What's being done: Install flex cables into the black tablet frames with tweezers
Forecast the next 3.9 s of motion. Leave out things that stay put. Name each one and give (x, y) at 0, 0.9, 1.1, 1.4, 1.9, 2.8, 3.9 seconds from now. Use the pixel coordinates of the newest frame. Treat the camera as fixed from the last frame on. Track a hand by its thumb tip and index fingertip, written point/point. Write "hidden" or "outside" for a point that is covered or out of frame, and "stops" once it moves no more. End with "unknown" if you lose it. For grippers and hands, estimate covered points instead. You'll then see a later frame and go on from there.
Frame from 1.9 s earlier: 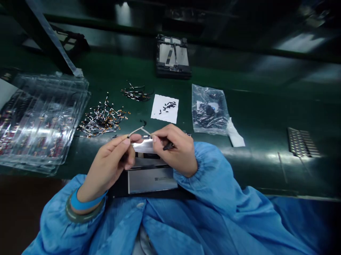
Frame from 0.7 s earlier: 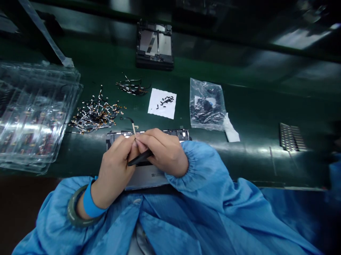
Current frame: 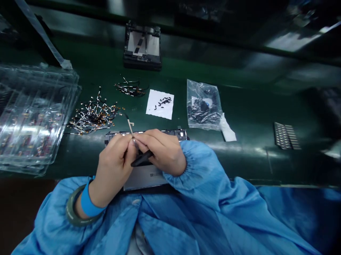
black tweezers: (142, 158) (153, 149) (147, 151) (155, 150) (147, 154) (143, 153) (168, 129)
thin flex cable: (131, 127) (141, 126) (135, 127) (140, 126) (135, 129) (137, 127) (135, 124)
right hand: (137, 143)/(132, 140) (142, 139)/(137, 137) (138, 140)/(135, 139) (141, 140)/(136, 138) (139, 141)/(135, 139) (138, 142)/(135, 140) (143, 132)/(143, 130)

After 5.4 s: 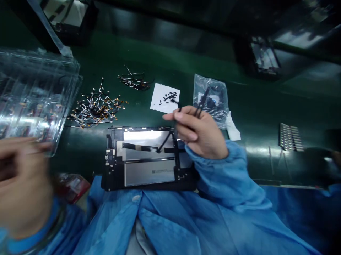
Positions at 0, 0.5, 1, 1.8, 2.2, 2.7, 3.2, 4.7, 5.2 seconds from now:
black tweezers: (202, 103) (164, 142) hidden hidden hidden hidden (213, 152) (210, 158) (208, 159)
black tablet frame: (148, 157) (148, 157) (153, 155) (155, 153) (154, 152) (155, 153) (146, 146) (98, 98) (102, 101)
black foam pad: (149, 188) (149, 188) (149, 188) (149, 188) (149, 188) (149, 188) (154, 180) (154, 161) (154, 161)
thin flex cable: (168, 136) (154, 130) (147, 129) (161, 128) (162, 128) (164, 128) (156, 116) hidden hidden
right hand: (171, 115)/(175, 119) (166, 132)/(159, 129) (165, 135)/(156, 133) (176, 142)/(165, 136) (176, 140)/(168, 134) (186, 142)/(174, 135) (201, 147)/(202, 164) (194, 160)/(187, 158) (194, 164)/(182, 156)

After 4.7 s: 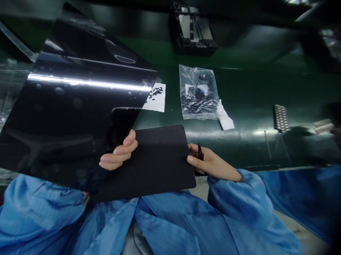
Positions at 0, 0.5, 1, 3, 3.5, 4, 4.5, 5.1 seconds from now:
black tweezers: (200, 153) (199, 155) (204, 154) hidden (255, 121) (233, 121) (227, 117) (232, 117)
black tablet frame: (77, 106) (80, 109) (141, 156) (50, 14) stops
black tablet frame: (194, 28) (194, 28) (194, 28) outside (125, 144) (142, 161) (140, 160) (139, 160)
black foam pad: (147, 163) (146, 163) (151, 182) (43, 27) (43, 27) hidden hidden hidden
black foam pad: hidden hidden hidden outside (140, 128) (152, 191) (148, 189) (148, 189)
left hand: (121, 121)/(111, 128) (142, 112)/(127, 129) (128, 123)/(126, 120) (71, 83)/(85, 79) (86, 118)/(90, 108) (114, 126)/(111, 114) (123, 133)/(119, 124) (122, 133)/(119, 125)
right hand: (184, 158)/(179, 156) (184, 162)/(174, 154) (191, 157)/(175, 139) outside (286, 86)/(241, 109) (214, 116)/(215, 114) (209, 113)/(210, 112) (212, 112)/(210, 114)

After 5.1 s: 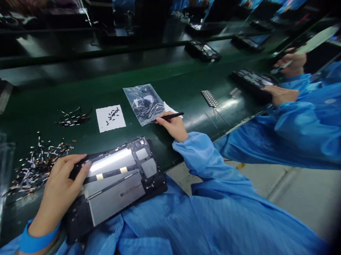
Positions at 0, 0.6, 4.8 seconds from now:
black tweezers: (170, 116) (108, 140) hidden
left hand: (88, 165)/(85, 159) (102, 168)/(99, 169) (105, 227)/(97, 236)
right hand: (156, 118)/(158, 119) (90, 151)/(101, 151) unknown

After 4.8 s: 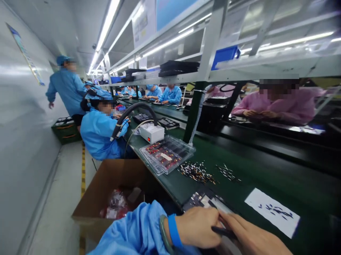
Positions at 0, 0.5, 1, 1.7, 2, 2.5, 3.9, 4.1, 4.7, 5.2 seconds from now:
black tweezers: hidden hidden (221, 216) (221, 220) (226, 221) (235, 223) (300, 249) (297, 247) (290, 236) hidden
thin flex cable: hidden hidden hidden (211, 197) (212, 195) (216, 202) (264, 223) (262, 223) (259, 214) (253, 214)
left hand: (217, 236)/(215, 230) (200, 212)/(202, 219) (200, 213)/(207, 221) (209, 196)/(208, 195) (210, 195)/(211, 195) (209, 196)/(207, 199) unknown

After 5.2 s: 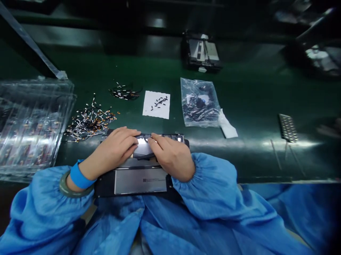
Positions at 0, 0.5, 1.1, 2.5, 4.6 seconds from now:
black foam pad: (143, 196) (143, 196) (143, 196) (143, 196) (157, 168)
thin flex cable: (145, 135) (146, 137) (153, 136) (156, 137) hidden
left hand: (136, 147)/(138, 146) (135, 147)/(142, 145) (134, 146)/(145, 142) (135, 145)/(147, 142) unknown
right hand: (154, 145)/(149, 141) (151, 146)/(149, 144) (167, 149)/(158, 146) (186, 148)/(180, 139) (198, 170)/(177, 156)

